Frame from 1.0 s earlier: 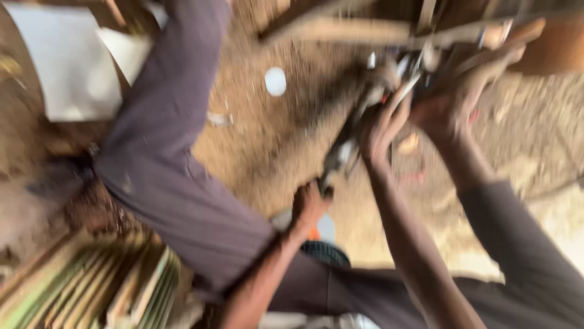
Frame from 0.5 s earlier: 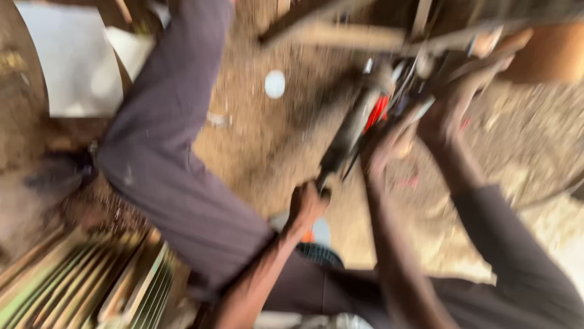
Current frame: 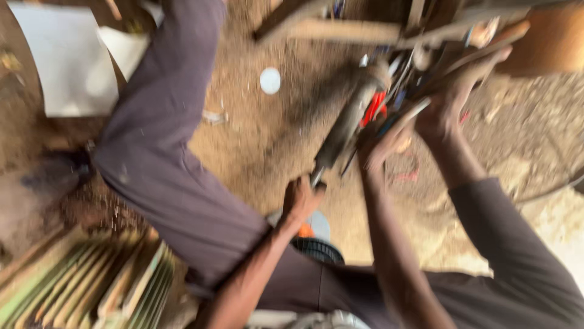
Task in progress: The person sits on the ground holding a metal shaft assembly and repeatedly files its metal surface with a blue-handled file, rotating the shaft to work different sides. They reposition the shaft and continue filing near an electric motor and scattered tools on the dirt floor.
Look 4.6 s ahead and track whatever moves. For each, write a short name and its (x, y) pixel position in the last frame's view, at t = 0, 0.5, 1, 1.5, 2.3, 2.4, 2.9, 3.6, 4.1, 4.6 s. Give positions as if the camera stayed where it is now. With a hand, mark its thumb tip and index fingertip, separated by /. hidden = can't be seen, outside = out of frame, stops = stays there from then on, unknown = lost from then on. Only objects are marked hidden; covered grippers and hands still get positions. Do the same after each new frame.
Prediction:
metal shaft assembly with rotor: (346, 127) (348, 132) (347, 133) (349, 131) (350, 127) (345, 131) (346, 129) (345, 129) (351, 136) (345, 150)
blue-handled file: (391, 122) (409, 70) (395, 82) (375, 117) (378, 121) (394, 105) (373, 124) (421, 77) (398, 78) (352, 118)
left hand: (326, 182)/(316, 177) (315, 185)/(308, 168) (313, 189)/(309, 173) (316, 186)/(308, 172) (317, 188)/(306, 171) (318, 188)/(306, 172) (320, 188)/(307, 175) (320, 181)/(306, 173) (324, 187)/(315, 176) (323, 189)/(316, 179)
right hand: (399, 105)/(440, 97) (440, 50)/(433, 29) (404, 69)/(404, 47) (390, 95)/(410, 71) (392, 91)/(498, 55) (392, 91)/(496, 55) (350, 119)/(426, 81) (459, 46)/(466, 35) (409, 60)/(428, 34) (394, 108)/(477, 65)

